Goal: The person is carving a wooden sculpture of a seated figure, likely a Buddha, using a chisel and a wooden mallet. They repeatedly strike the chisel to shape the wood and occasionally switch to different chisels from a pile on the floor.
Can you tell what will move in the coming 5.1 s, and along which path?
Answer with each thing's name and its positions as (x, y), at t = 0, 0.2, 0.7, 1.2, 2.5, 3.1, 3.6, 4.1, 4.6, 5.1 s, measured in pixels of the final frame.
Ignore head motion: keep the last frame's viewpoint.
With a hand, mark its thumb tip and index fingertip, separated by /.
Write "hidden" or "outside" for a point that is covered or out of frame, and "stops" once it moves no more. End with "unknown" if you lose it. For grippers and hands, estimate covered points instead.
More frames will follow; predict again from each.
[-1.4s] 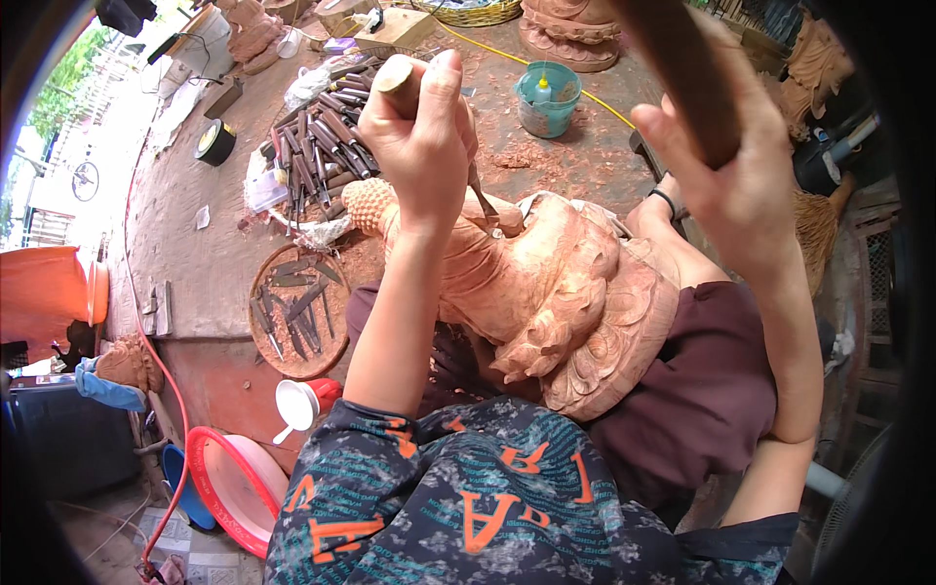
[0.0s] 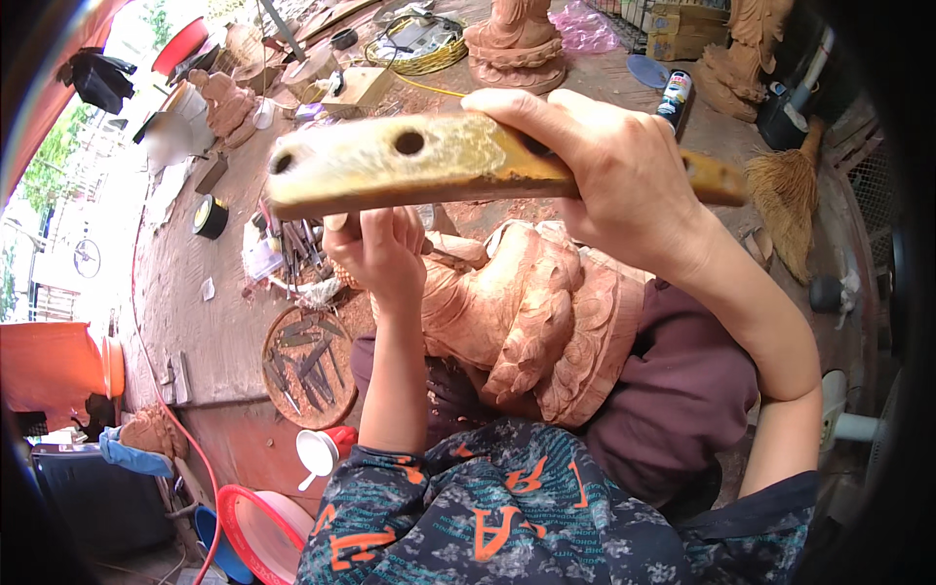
flat yellowish wooden mallet with holes: (497, 158) (483, 154) (462, 145) (490, 180) (455, 175) (472, 266) (449, 300) (488, 275) (478, 279) (464, 271)
wooden-handled chisel: (377, 231) (380, 228) (367, 238) hidden (362, 269) hidden hidden hidden hidden hidden
left hand: (379, 187)/(383, 220) (384, 195)/(389, 199) (358, 194)/(370, 214) (362, 201)/(358, 188) (364, 234)/(367, 248) (393, 255)/(392, 263) (418, 265)/(416, 270) (423, 261)/(423, 263) (416, 256)/(419, 257) (403, 246)/(407, 244)
right hand: (579, 160)/(509, 100) (566, 163)/(508, 111) (571, 171)/(518, 98) (580, 169)/(504, 114) (569, 177)/(499, 109) (552, 224)/(479, 160) (532, 244)/(457, 199) (549, 234)/(479, 194) (559, 219)/(493, 179) (571, 223)/(496, 165)

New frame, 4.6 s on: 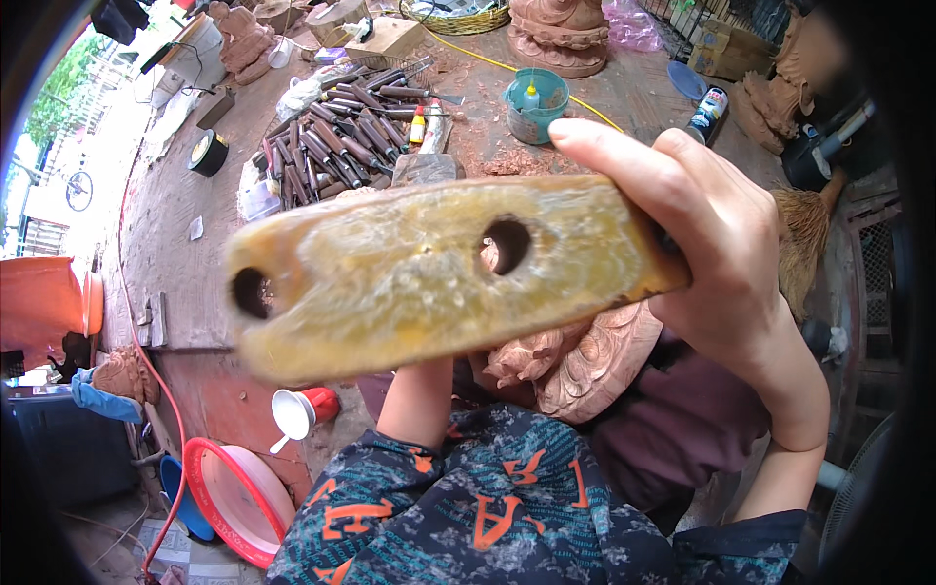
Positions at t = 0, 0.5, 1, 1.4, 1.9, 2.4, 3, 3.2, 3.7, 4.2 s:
flat yellowish wooden mallet with holes: (526, 260) (510, 248) (509, 180) (648, 99) (690, 83) (650, 88) (565, 135) (662, 91) (574, 126) (584, 132)
wooden-handled chisel: hidden hidden hidden (446, 137) (469, 129) (471, 146) (458, 189) (462, 178) (435, 197) (440, 184)
left hand: (440, 222)/(441, 224) (429, 207)/(432, 207) (424, 173)/(423, 172) (459, 64)/(466, 94) (498, 61)/(491, 83) (502, 90)/(492, 105) (479, 127)/(482, 148) (490, 143)/(484, 132) (450, 142)/(453, 165) (466, 118)/(461, 145)
right hand: (621, 210)/(569, 151) (627, 217)/(574, 136) (634, 191)/(584, 114) (649, 148)/(642, 59) (659, 123)/(654, 43) (669, 129)/(656, 51) (675, 170)/(610, 88) (670, 156)/(647, 66) (684, 189)/(645, 92) (677, 166)/(637, 92)

